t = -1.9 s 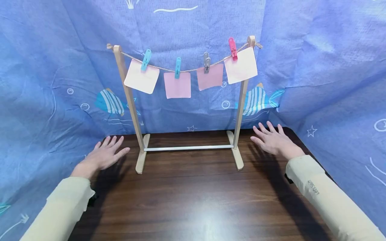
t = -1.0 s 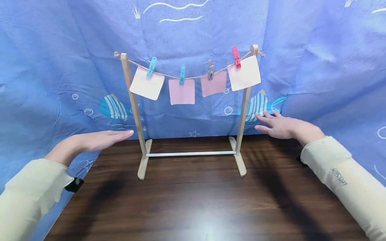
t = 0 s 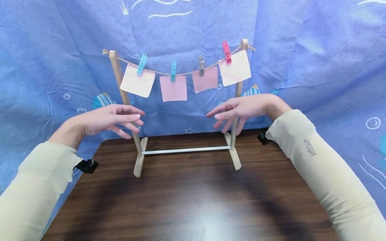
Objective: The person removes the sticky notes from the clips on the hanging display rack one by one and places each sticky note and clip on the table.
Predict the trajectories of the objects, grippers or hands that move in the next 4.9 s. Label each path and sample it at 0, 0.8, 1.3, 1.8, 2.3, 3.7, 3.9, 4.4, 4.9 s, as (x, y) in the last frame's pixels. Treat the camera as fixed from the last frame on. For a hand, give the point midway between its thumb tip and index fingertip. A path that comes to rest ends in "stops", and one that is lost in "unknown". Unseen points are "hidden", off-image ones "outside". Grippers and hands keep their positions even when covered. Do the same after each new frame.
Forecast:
blue plastic clip: (142, 64) (142, 64) (142, 64) (142, 64) (137, 70) stops
left hand: (139, 116) (138, 89) (135, 93) stops
right hand: (212, 117) (160, 73) (149, 65) (147, 66) (142, 69) (134, 60) (135, 62) (136, 65) (137, 67)

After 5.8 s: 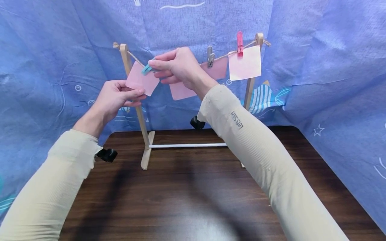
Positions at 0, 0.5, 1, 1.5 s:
blue plastic clip: (148, 68) (149, 67) (152, 61) (156, 53)
right hand: (149, 61) (151, 60) (156, 53) (162, 46)

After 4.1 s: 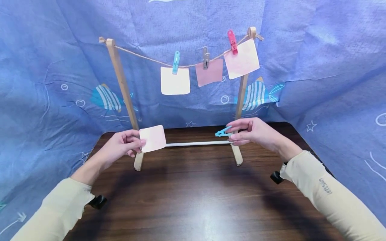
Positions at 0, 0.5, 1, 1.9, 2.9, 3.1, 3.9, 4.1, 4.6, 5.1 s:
pink sticky note: (153, 139) (153, 147) (153, 153) (154, 160) (154, 160) (154, 160) (156, 163) stops
blue plastic clip: (224, 132) (226, 139) (224, 146) (223, 152) (223, 154) (223, 155) (223, 158) stops
left hand: (143, 141) (144, 149) (145, 154) (146, 158) (146, 157) (146, 157) (146, 156) (147, 155) (147, 148) (149, 144)
right hand: (230, 132) (232, 139) (230, 146) (228, 152) (228, 154) (228, 155) (228, 155) (228, 154) (227, 152) (223, 146)

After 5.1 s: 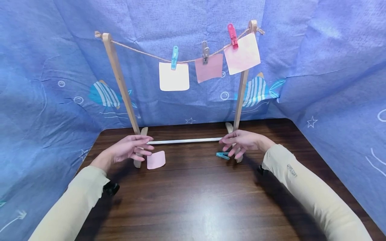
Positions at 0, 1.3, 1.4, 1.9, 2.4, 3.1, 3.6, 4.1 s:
left hand: (148, 141) (156, 127) (156, 127) (159, 120) (163, 111) (168, 94) (167, 84) (168, 83)
right hand: (223, 143) (219, 130) (219, 129) (216, 123) (210, 109) (202, 85) (193, 73) (184, 69)

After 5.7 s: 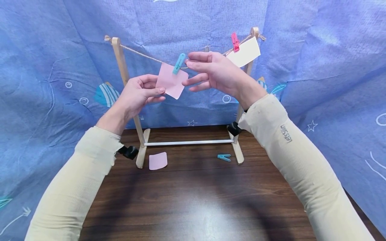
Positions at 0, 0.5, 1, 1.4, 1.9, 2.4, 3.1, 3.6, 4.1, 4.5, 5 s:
pink sticky note: (172, 80) (167, 82) (168, 82) (167, 82) (166, 83) (167, 82) (168, 81) (169, 79) (169, 80) (168, 81) (166, 87)
blue plastic clip: (179, 64) (174, 65) (174, 66) (174, 66) (174, 68) (174, 70) (174, 67) (177, 61) (180, 59) (181, 69) (182, 90)
left hand: (165, 83) (161, 85) (162, 85) (162, 84) (161, 84) (161, 85) (161, 83) (162, 82) (161, 83) (159, 85) (157, 89)
right hand: (187, 58) (180, 57) (172, 62) (171, 64) (173, 67) (174, 68) (175, 62) (181, 53) (187, 50) (186, 61) (185, 85)

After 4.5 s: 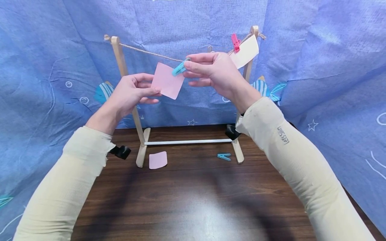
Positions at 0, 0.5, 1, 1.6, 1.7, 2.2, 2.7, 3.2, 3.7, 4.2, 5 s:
pink sticky note: (168, 81) (165, 86) (162, 99) (159, 136) (159, 138) (161, 156) (159, 172) (158, 181) (159, 183) (158, 183) (156, 181)
blue plastic clip: (180, 68) (182, 90) (199, 107) (223, 136) (224, 139) (225, 150) (227, 160) (228, 164) (227, 165) stops
left hand: (159, 84) (157, 89) (153, 100) (150, 136) (149, 139) (149, 156) (149, 168) (150, 176) (151, 179) (151, 177) (150, 172)
right hand: (185, 61) (185, 85) (205, 105) (231, 138) (232, 141) (233, 153) (234, 163) (234, 166) (233, 167) stops

